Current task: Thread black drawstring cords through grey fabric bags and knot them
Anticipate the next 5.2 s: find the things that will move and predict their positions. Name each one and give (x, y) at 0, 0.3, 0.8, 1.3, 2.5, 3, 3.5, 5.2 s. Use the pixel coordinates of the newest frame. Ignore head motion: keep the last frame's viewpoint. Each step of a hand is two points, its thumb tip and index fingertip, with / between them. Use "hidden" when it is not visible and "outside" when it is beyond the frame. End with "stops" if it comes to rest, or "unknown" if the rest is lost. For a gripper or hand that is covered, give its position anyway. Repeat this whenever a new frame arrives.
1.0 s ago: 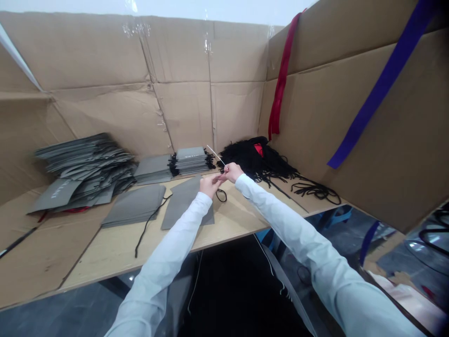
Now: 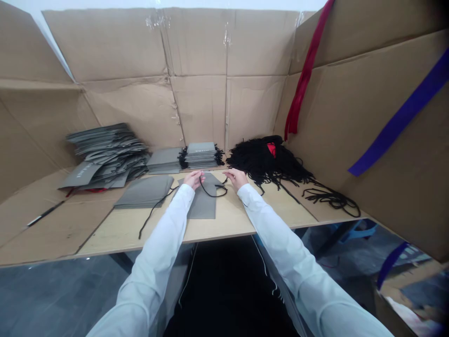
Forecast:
grey fabric bag: (199, 198) (199, 198) (199, 198) (199, 198) (199, 198) (199, 198) (199, 198) (211, 196)
black drawstring cord: (214, 192) (214, 192) (216, 192) (214, 191) (218, 190) (213, 181) (219, 184) (221, 184)
left hand: (202, 172)/(202, 172) (203, 173)/(202, 170) (203, 173)/(203, 171) (203, 177)/(199, 168) (210, 175)/(210, 176) (213, 175)/(213, 176) (215, 185)/(215, 182) (215, 187)/(213, 184)
right hand: (227, 174)/(222, 174) (227, 174)/(222, 175) (228, 174)/(222, 174) (229, 176)/(223, 175) (230, 176)/(225, 176) (211, 181)/(211, 177) (224, 185)/(223, 183) (231, 179)/(227, 176)

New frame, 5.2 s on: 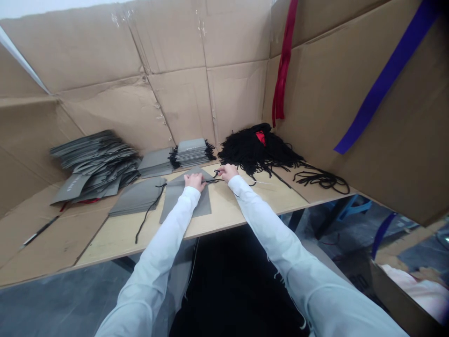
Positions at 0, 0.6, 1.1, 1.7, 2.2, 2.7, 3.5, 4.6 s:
grey fabric bag: (188, 194) (193, 194) (191, 193) (166, 140) hidden hidden hidden hidden
long thin threading needle: hidden hidden hidden (274, 139) (258, 152) (256, 151) hidden (255, 146)
black drawstring cord: (211, 180) (211, 173) (207, 173) (207, 128) (204, 161) (203, 166) (205, 171) (204, 175)
black drawstring cord: (149, 210) (152, 215) (140, 237) (175, 187) (176, 196) (176, 198) hidden hidden
left hand: (206, 183)/(204, 181) (200, 178)/(201, 175) (202, 178)/(197, 172) (190, 146)/(184, 139) (193, 171)/(193, 170) (195, 174)/(192, 173) (200, 177)/(196, 176) (203, 179)/(202, 178)
right hand: (220, 173)/(217, 171) (219, 169)/(214, 164) (212, 172)/(210, 172) (216, 147)/(212, 147) (216, 169)/(213, 170) (215, 171)/(213, 172) (209, 185)/(205, 186) (211, 172)/(208, 174)

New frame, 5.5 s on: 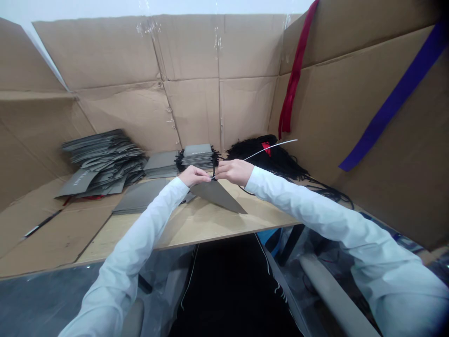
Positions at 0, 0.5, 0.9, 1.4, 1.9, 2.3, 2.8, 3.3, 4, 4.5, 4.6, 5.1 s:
grey fabric bag: (216, 194) (217, 196) (216, 200) (218, 194) (211, 187) (215, 188) (219, 191) (218, 186) (219, 189) (228, 187) stops
long thin threading needle: (265, 149) (266, 151) (267, 155) (265, 157) (245, 158) (248, 149) (246, 153) (249, 147) (248, 147) (240, 147) (239, 148) (238, 144)
black drawstring cord: (214, 170) (217, 169) (216, 170) (219, 167) (218, 173) (222, 175) (225, 178) (224, 171) (227, 175) (229, 161) hidden hidden
black drawstring cord: hidden hidden hidden hidden (180, 202) (182, 201) hidden hidden hidden (195, 205) stops
left hand: (210, 181)/(210, 179) (214, 179)/(212, 182) (213, 180)/(211, 183) (216, 178)/(216, 179) (206, 176)/(206, 174) (210, 181)/(211, 179) (213, 184)/(213, 183) (213, 172)/(213, 170) (216, 176)/(216, 175) (225, 169)/(225, 170) (224, 168)/(225, 169) (220, 171)/(222, 171)
right hand: (219, 177)/(215, 181) (223, 179)/(217, 180) (225, 182)/(219, 182) (222, 176)/(216, 176) (259, 155)/(260, 154) (267, 132)/(259, 139) (264, 132)/(256, 139) (266, 130)/(260, 136) (267, 128)/(260, 134) (242, 137)/(237, 143) (241, 137)/(237, 144) (244, 132)/(249, 127)

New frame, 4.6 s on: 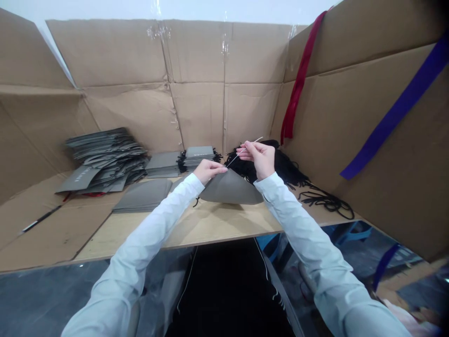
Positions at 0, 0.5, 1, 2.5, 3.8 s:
long thin threading needle: (243, 152) (242, 148) (236, 146) (248, 150) (240, 154)
right hand: (247, 141)/(241, 147) (249, 136)/(254, 131) (249, 135)/(246, 133) (234, 165)/(243, 158) (256, 142)/(251, 137)

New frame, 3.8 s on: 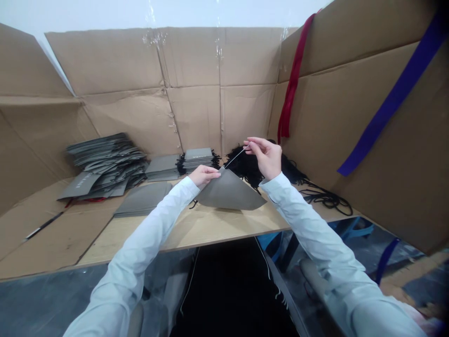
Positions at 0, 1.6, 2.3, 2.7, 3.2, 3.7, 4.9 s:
long thin threading needle: (237, 155) (238, 157) (234, 162) (232, 160) (243, 162) (249, 169) (254, 167)
black drawstring cord: (194, 204) hidden (194, 212) (195, 209) (194, 201) (202, 189) hidden
right hand: (252, 143)/(247, 139) (236, 149)/(234, 151) (232, 161)/(231, 161) (230, 167)/(234, 157) (239, 175)/(241, 165) (244, 178)/(249, 172) (246, 177)/(252, 170)

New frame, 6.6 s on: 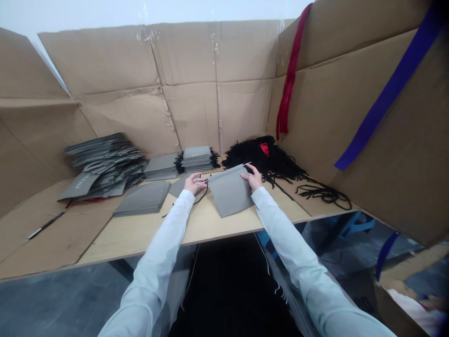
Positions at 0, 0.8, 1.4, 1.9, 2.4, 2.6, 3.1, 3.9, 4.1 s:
long thin threading needle: (247, 164) (248, 169) (249, 169) (249, 169) (206, 180) (206, 180) (204, 179) (209, 171) (209, 168)
black drawstring cord: (202, 192) (202, 191) (201, 194) (201, 194) (201, 192) (200, 193) (200, 190) (201, 188) (208, 178)
left hand: (207, 186)/(202, 174) (203, 184)/(197, 171) (199, 187)/(202, 181) (198, 185)/(199, 180) (200, 184)/(201, 179) (201, 184)/(200, 180) (193, 179)/(193, 175) (192, 176)/(194, 183) (202, 178)/(211, 187)
right hand: (241, 174)/(246, 165) (248, 168)/(250, 170) stops

